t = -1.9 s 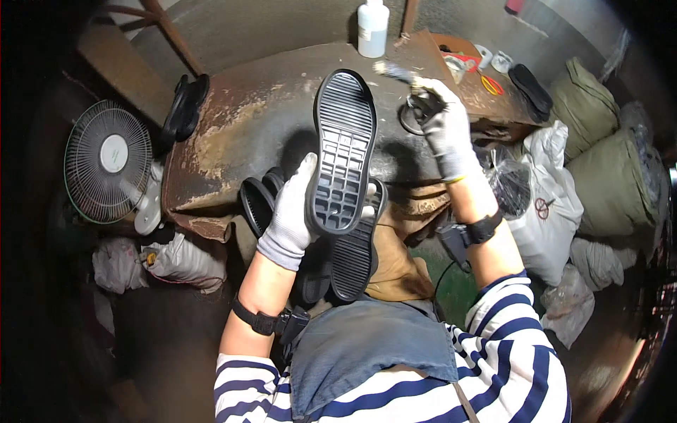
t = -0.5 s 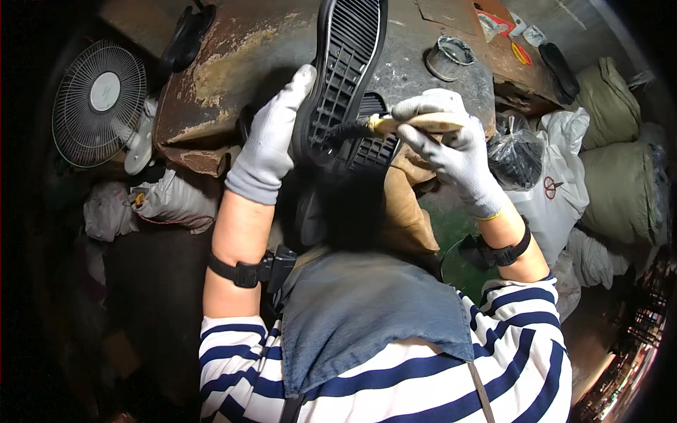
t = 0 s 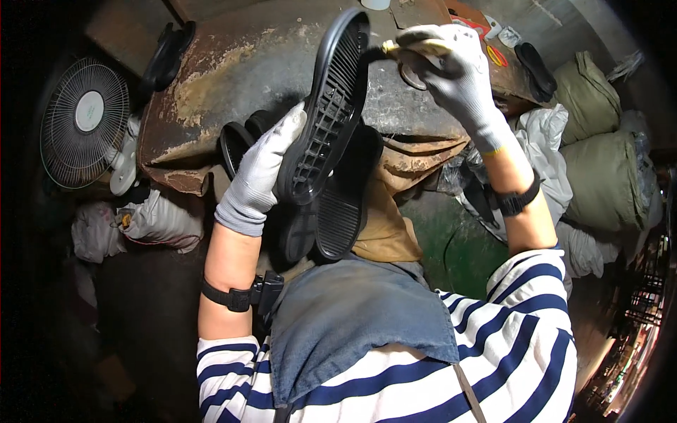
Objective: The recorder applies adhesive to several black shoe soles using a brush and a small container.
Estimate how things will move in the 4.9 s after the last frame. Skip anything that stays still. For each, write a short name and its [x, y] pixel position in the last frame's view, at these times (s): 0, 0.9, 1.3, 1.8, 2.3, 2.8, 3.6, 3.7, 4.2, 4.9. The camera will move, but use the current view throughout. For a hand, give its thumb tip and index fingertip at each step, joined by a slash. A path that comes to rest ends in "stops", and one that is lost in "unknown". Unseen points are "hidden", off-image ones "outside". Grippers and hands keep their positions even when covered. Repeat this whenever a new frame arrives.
wooden-handled glue brush: [400, 49] [400, 67] [381, 68] [332, 147] [327, 202] [308, 163] [470, 54] [468, 55] [444, 55] [460, 44]
black shoe sole: [326, 108] [338, 143] [324, 137] [311, 131] [258, 112] [271, 120] [188, 289] [187, 292] [178, 332] [178, 332]
black shoe sole: hidden hidden hidden hidden hidden hidden [304, 188] [304, 188] [303, 176] [270, 124]
left hand: [286, 112]/[318, 106] [298, 139]/[347, 138] [292, 136]/[339, 132] [284, 131]/[322, 117] [232, 122]/[297, 106] [258, 132]/[268, 117] [161, 290]/[169, 262] [162, 291]/[170, 265] [324, 236]/[296, 194] [229, 146]/[288, 119]
right hand: [406, 58]/[404, 42] [401, 80]/[404, 74] [389, 80]/[388, 72] [345, 165]/[341, 149] [347, 217]/[339, 207] [317, 170]/[311, 156] [473, 54]/[473, 48] [477, 55]/[478, 49] [436, 57]/[441, 53] [466, 55]/[465, 45]

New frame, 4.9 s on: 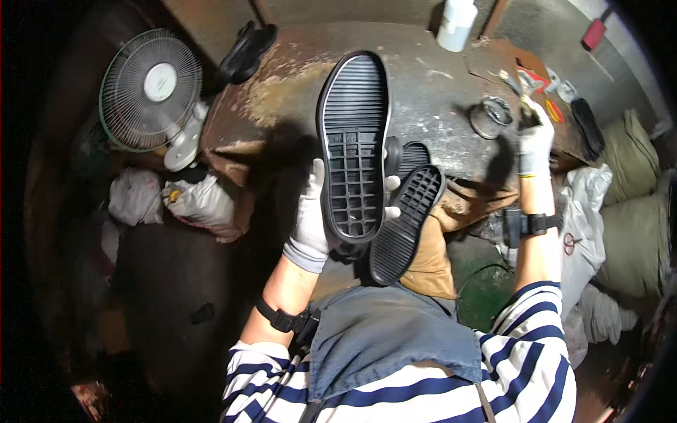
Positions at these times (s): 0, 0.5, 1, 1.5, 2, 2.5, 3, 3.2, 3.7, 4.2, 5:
wooden-handled glue brush: [524, 97] [442, 97] [374, 186] [416, 154] [428, 122] [427, 111] [398, 121] [381, 153] [369, 224] [359, 195] [426, 108]
black shoe sole: [353, 146] [392, 174] [357, 136] [367, 140] [372, 172] [374, 174] [372, 173] [367, 171] [321, 149] [322, 144] [185, 285]
left hand: [314, 157]/[370, 145] [346, 163]/[394, 170] [317, 138]/[360, 134] [335, 144]/[352, 140] [335, 164]/[378, 173] [341, 167]/[385, 166] [343, 165]/[385, 161] [342, 164]/[376, 156] [286, 148]/[342, 137] [298, 160]/[321, 144] [224, 254]/[230, 249]
right hand: [528, 109]/[527, 98] [457, 96]/[457, 90] [384, 191]/[387, 178] [420, 161]/[423, 152] [431, 130]/[427, 120] [430, 124]/[431, 112] [404, 131]/[403, 119] [387, 167]/[386, 154] [383, 239]/[379, 232] [373, 203]/[369, 184] [447, 110]/[445, 98]

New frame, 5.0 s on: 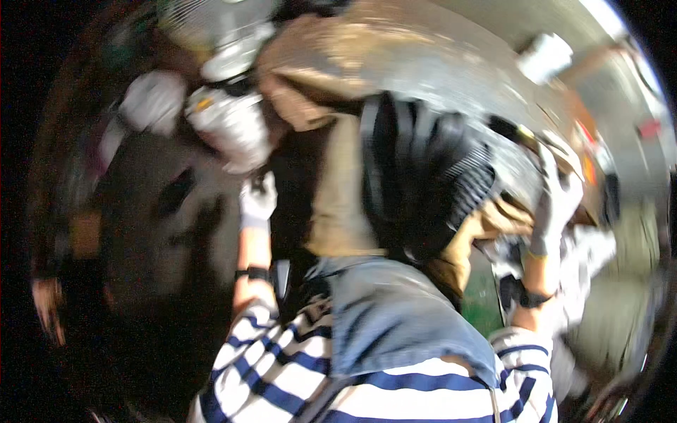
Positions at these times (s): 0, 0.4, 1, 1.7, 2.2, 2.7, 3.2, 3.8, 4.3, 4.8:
wooden-handled glue brush: [531, 139] [587, 167] [569, 171] [564, 136] [524, 136] [465, 199] [520, 179] [534, 145] [524, 148] [508, 146]
black shoe sole: [378, 164] [378, 164] [373, 136] [483, 143] [474, 158] [466, 131] [472, 147] [464, 170] stops
left hand: [250, 172]/[258, 169] [369, 186]/[358, 179] [343, 132]/[368, 126] [462, 126]/[497, 148] [451, 132]/[483, 158] [439, 113]/[475, 135] [436, 129]/[460, 146] [437, 150]/[469, 176] [435, 150]/[471, 170] [442, 156]/[476, 171]
right hand: [546, 151]/[549, 141] [588, 170]/[594, 167] [576, 175]/[578, 171] [578, 157]/[574, 145] [532, 141]/[535, 133] [468, 214]/[479, 208] [523, 182]/[527, 177] [529, 155]/[534, 144] [515, 160]/[523, 148] [505, 156]/[511, 149]

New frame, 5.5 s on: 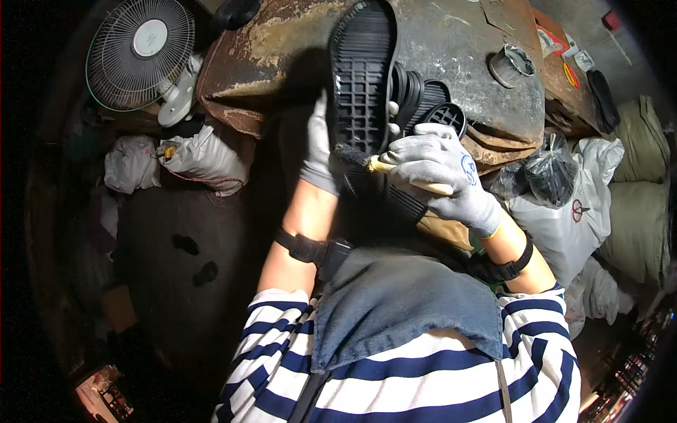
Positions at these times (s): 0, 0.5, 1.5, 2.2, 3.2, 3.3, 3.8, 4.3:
wooden-handled glue brush: [385, 167] [387, 140] [476, 52] [528, 58] [502, 33] [494, 32] [452, 87] [469, 103]
black shoe sole: [362, 82] [321, 82] hidden hidden hidden hidden hidden hidden
black shoe sole: [350, 89] [350, 89] [350, 89] [322, 116] [436, 72] [437, 86] [425, 73] [425, 69]
left hand: [327, 87]/[378, 83] [321, 110]/[333, 99] [258, 153]/[259, 136] [312, 96]/[322, 81] [399, 62]/[447, 73] [402, 72]/[449, 87] [391, 67]/[435, 69] [386, 58]/[420, 70]
right hand: [400, 184]/[398, 175] [404, 148]/[398, 129] [496, 60]/[496, 48] [523, 58]/[528, 58] [521, 47]/[517, 37] [512, 37]/[510, 30] [466, 92]/[468, 81] [474, 110]/[479, 101]

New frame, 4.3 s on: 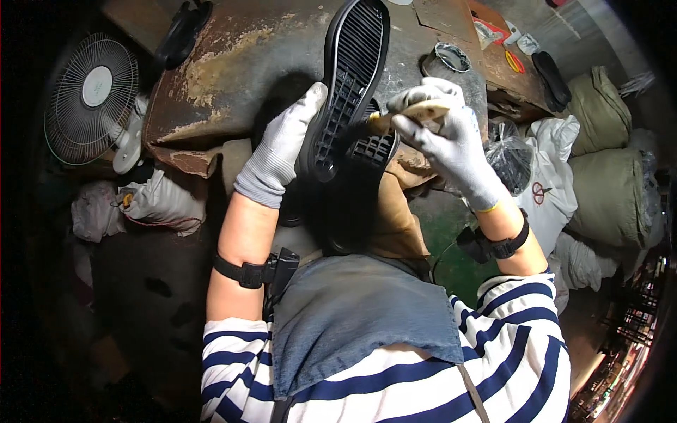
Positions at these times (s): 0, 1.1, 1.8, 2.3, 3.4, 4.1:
wooden-handled glue brush: [389, 119] [385, 79] [349, 104] [323, 182] [329, 59] [468, 47]
black shoe sole: [345, 90] [342, 138] [332, 131] [303, 106] [279, 152] hidden
left hand: [305, 86]/[342, 91] [308, 126]/[358, 131] [301, 129]/[345, 122] [273, 111]/[324, 98] [254, 158]/[280, 149] [256, 193]/[240, 184]
right hand: [395, 125]/[400, 115] [389, 93]/[384, 79] [358, 115]/[359, 103] [335, 196]/[330, 183] [342, 60]/[343, 51] [471, 44]/[474, 39]

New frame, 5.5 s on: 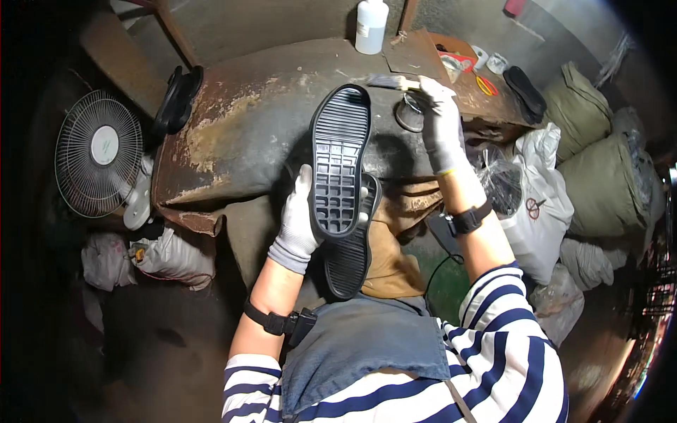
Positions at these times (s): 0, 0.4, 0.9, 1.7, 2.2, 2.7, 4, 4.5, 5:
wooden-handled glue brush: [410, 85] [360, 119] [332, 214] [373, 128] [343, 146] [358, 131] [312, 215] [366, 138] [400, 119]
black shoe sole: [340, 162] [338, 178] [312, 166] [326, 193] [317, 204] [317, 201] [254, 198] [194, 317] [171, 344]
left hand: [301, 166]/[346, 161] [298, 177]/[343, 173] [277, 171]/[312, 165] [291, 198]/[330, 197] [287, 206]/[329, 198] [289, 202]/[329, 190] [257, 211]/[274, 199] [207, 310]/[224, 290] [229, 227]/[238, 215]
right hand: [424, 86]/[421, 76] [370, 115]/[369, 107] [340, 218]/[340, 208] [388, 139]/[379, 132] [352, 160]/[343, 150] [362, 146]/[358, 135] [316, 216]/[315, 205] [389, 140]/[379, 125] [423, 123]/[422, 109]

